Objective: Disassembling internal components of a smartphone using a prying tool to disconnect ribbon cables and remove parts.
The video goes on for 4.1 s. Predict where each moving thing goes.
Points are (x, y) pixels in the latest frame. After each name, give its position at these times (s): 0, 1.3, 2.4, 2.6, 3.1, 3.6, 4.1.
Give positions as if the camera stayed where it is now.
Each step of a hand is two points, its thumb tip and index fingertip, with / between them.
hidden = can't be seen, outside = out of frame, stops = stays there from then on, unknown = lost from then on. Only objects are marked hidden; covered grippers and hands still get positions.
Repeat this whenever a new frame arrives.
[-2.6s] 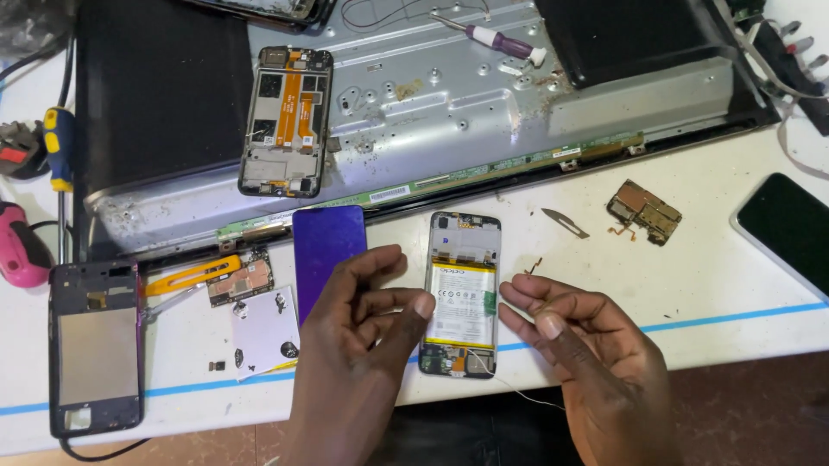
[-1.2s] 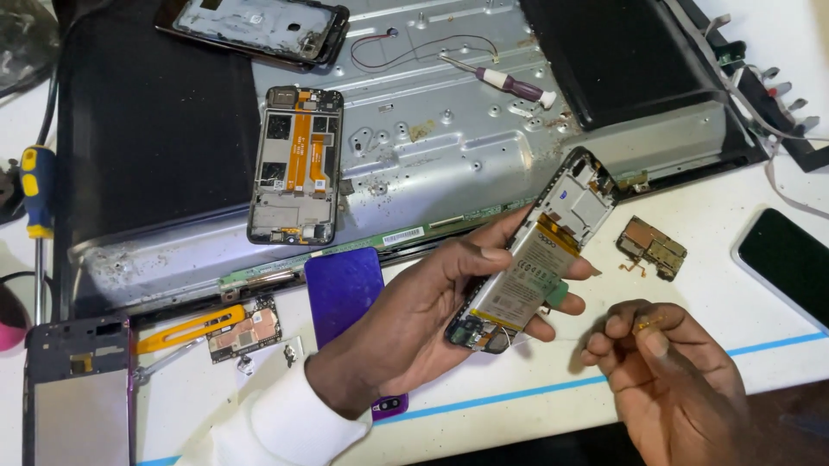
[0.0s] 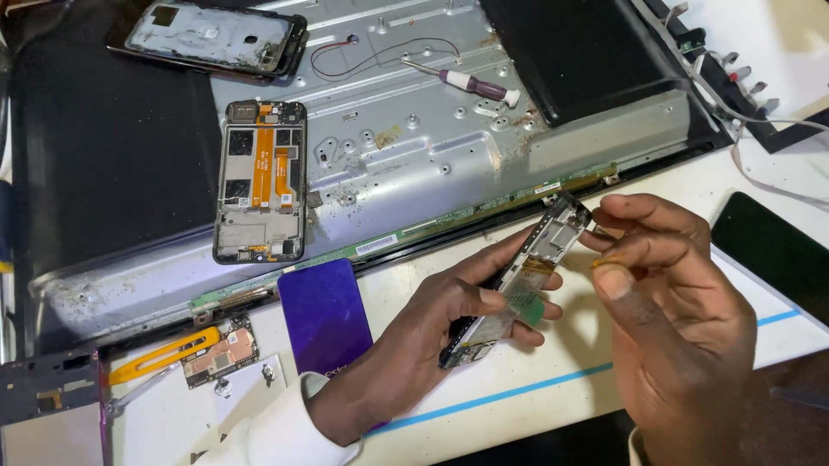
opened smartphone with yellow-edged battery: (518, 281) (517, 282) (520, 261) (522, 262) (517, 264) (514, 267) (509, 277)
small orange flex cable: (602, 260) hidden (522, 261) (516, 259) (519, 275) (512, 281) (512, 269)
left hand: (501, 299)/(539, 233) (502, 304)/(545, 257) (503, 324)/(549, 226) (506, 308)/(545, 228) (510, 307)/(543, 224) (510, 308)/(537, 224) (495, 276)/(543, 244)
right hand: (613, 274)/(612, 263) (566, 279)/(573, 283) (534, 269)/(551, 265) (536, 260)/(542, 260) (541, 268)/(536, 265) (539, 268)/(530, 261) (521, 265)/(518, 247)

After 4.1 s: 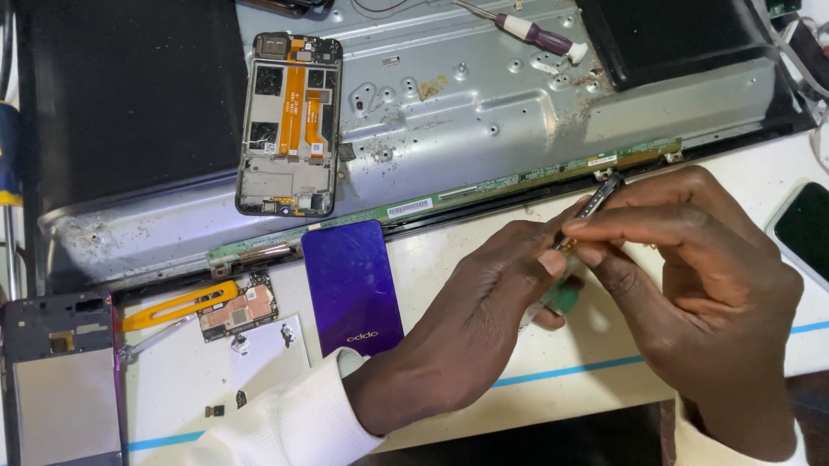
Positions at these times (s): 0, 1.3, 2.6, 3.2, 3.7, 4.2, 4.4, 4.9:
opened smartphone with yellow-edged battery: (565, 251) (560, 255) (568, 261) (567, 262) (561, 257) (548, 274) (551, 281) (556, 292)
small orange flex cable: (569, 243) (563, 232) (577, 240) (578, 238) (664, 222) (659, 237) (680, 252) hidden
left hand: (556, 248)/(603, 218) (554, 239)/(598, 210) (568, 245)/(607, 216) (562, 246)/(602, 256) (542, 245)/(585, 209) (553, 259)/(554, 206) (551, 260)/(561, 217) (590, 273)/(576, 232)
right hand: (579, 240)/(579, 219) (581, 229)/(597, 218) (596, 236)/(612, 228) (605, 230)/(608, 231) (670, 226)/(690, 234) (674, 246)/(698, 257) (681, 250)/(717, 260) (652, 259)/(646, 251)

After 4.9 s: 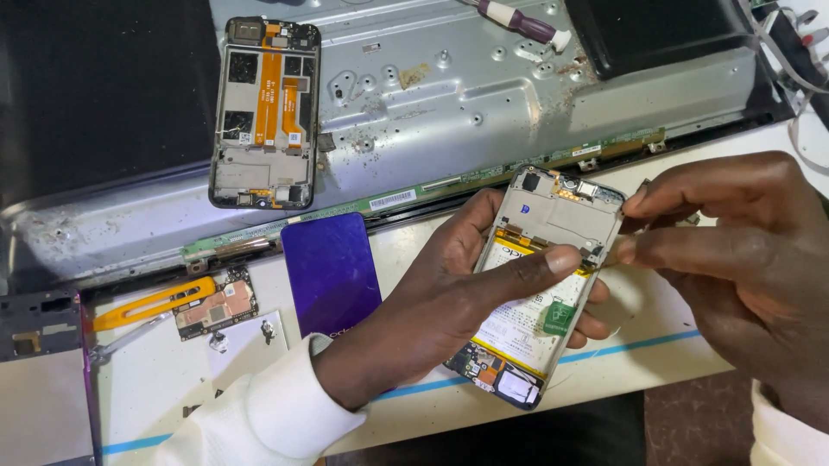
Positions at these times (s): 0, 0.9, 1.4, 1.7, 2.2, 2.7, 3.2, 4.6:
opened smartphone with yellow-edged battery: (536, 285) (528, 256) (525, 262) (523, 262) (516, 266) (505, 265) (507, 264) (492, 263)
left hand: (569, 265)/(557, 224) (562, 255)/(528, 210) (571, 265)/(534, 216) (574, 270)/(535, 222) (552, 250)/(535, 205) (539, 231)/(514, 193) (539, 230)/(516, 195) (534, 222)/(508, 186)
right hand: (633, 250)/(626, 242) (589, 250)/(597, 238) (595, 250)/(598, 239) (585, 246)/(599, 235) (580, 244)/(594, 230) (569, 244)/(583, 232) (565, 261)/(578, 250) (563, 248)/(564, 236)

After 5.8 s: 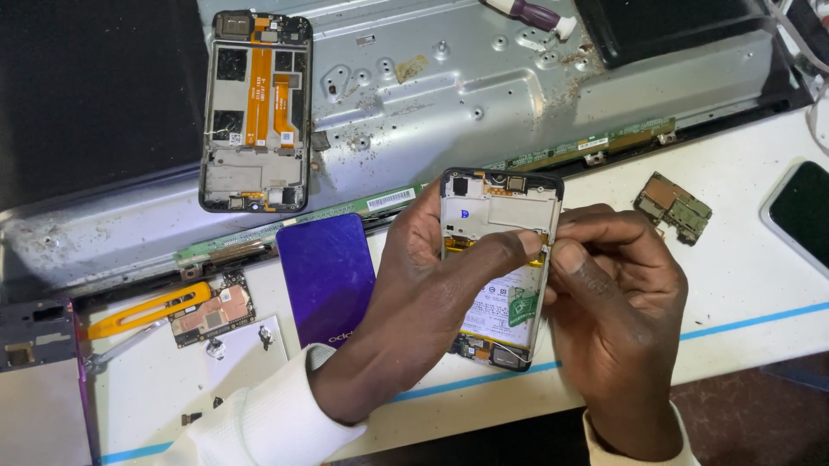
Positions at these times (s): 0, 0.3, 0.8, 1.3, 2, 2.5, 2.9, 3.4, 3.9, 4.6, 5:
opened smartphone with yellow-edged battery: (496, 269) (495, 268) (507, 277) (489, 201) (488, 237) (498, 202) (472, 166) (469, 162) (510, 165) (508, 161) (508, 169)
thin metal scalpel blade: hidden hidden hidden hidden hidden (576, 232) (530, 255) (480, 262) (509, 274) (514, 285) (504, 294)
left hand: (538, 239)/(522, 201) (536, 239)/(524, 209) (534, 239)/(525, 207) (448, 151)/(469, 137) (450, 147)/(579, 195) (435, 149)/(542, 130) (414, 132)/(506, 99) (441, 171)/(491, 103) (453, 276)/(545, 124) (454, 272)/(542, 116) (451, 268)/(546, 111)
right hand: (568, 254)/(569, 238) (567, 253)/(568, 237) (582, 252)/(576, 240) (568, 258)/(598, 217) (622, 189)/(628, 163) (600, 247)/(609, 240) (568, 264)/(579, 250) (513, 285)/(504, 278) (549, 303)/(555, 296) (552, 312)/(554, 313) (523, 311)/(536, 316)

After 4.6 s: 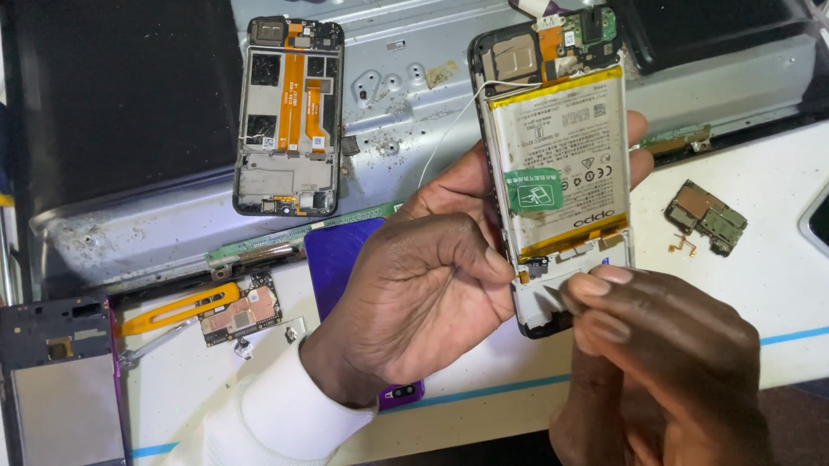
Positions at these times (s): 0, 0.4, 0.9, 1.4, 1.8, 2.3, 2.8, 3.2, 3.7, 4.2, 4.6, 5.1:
opened smartphone with yellow-edged battery: (557, 171) (557, 179) (562, 177) (561, 177) (555, 177) (556, 180) (538, 189) (535, 195) (535, 186) (536, 186) (530, 181) (450, 137)
thin metal scalpel blade: (553, 295) (546, 304) (547, 302) (542, 301) (534, 290) (535, 289) (564, 277) (588, 264) hidden hidden hidden (622, 223)
left hand: (504, 284)/(588, 125) (503, 280)/(593, 120) (491, 300)/(586, 130) (498, 298)/(594, 127) (504, 297)/(591, 126) (485, 295)/(588, 123) (529, 206)/(542, 102) (536, 227)/(525, 106) (551, 242)/(516, 79) (551, 231)/(513, 87) (547, 223)/(506, 85) (434, 122)/(477, 67)
right hand: (593, 325)/(596, 325) (563, 322)/(577, 328) (565, 316)/(575, 322) (566, 325)/(567, 321) (571, 338)/(553, 316) (561, 330)/(554, 314) (615, 307)/(617, 299) (596, 292)/(596, 274) (579, 275)/(595, 275) (608, 273)/(598, 270) (572, 257)/(584, 264) (645, 237)/(654, 223)

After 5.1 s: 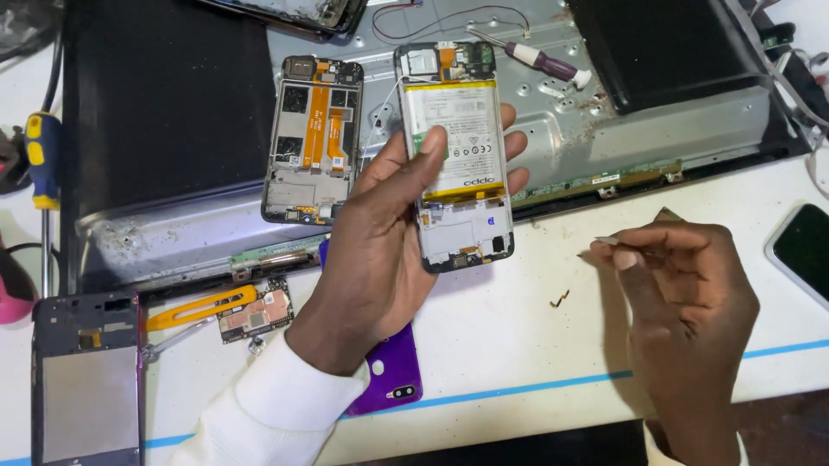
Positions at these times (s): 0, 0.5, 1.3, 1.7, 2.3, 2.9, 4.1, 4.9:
opened smartphone with yellow-edged battery: (453, 157) (472, 170) (440, 76) (412, 68) (411, 68) (405, 65) (418, 78) (423, 66)
small orange flex cable: (560, 299) (559, 304) (586, 20) (512, 40) (505, 74) (482, 73) (475, 96) (483, 122)
thin metal scalpel blade: (605, 241) (577, 235) stops
left hand: (441, 143)/(477, 102) (503, 228)/(491, 137) (474, 111)/(455, 22) (450, 82)/(413, 29) (444, 71)/(402, 23) (462, 83)/(376, 3) (455, 109)/(385, 5) (461, 129)/outside
right hand: (621, 249)/(628, 238) (573, 311)/(565, 288) (595, 32)/(600, 19) (539, 59)/(534, 41) (515, 81)/(520, 62) (508, 82)/(531, 81) (488, 103)/(491, 78) (518, 120)/(510, 105)

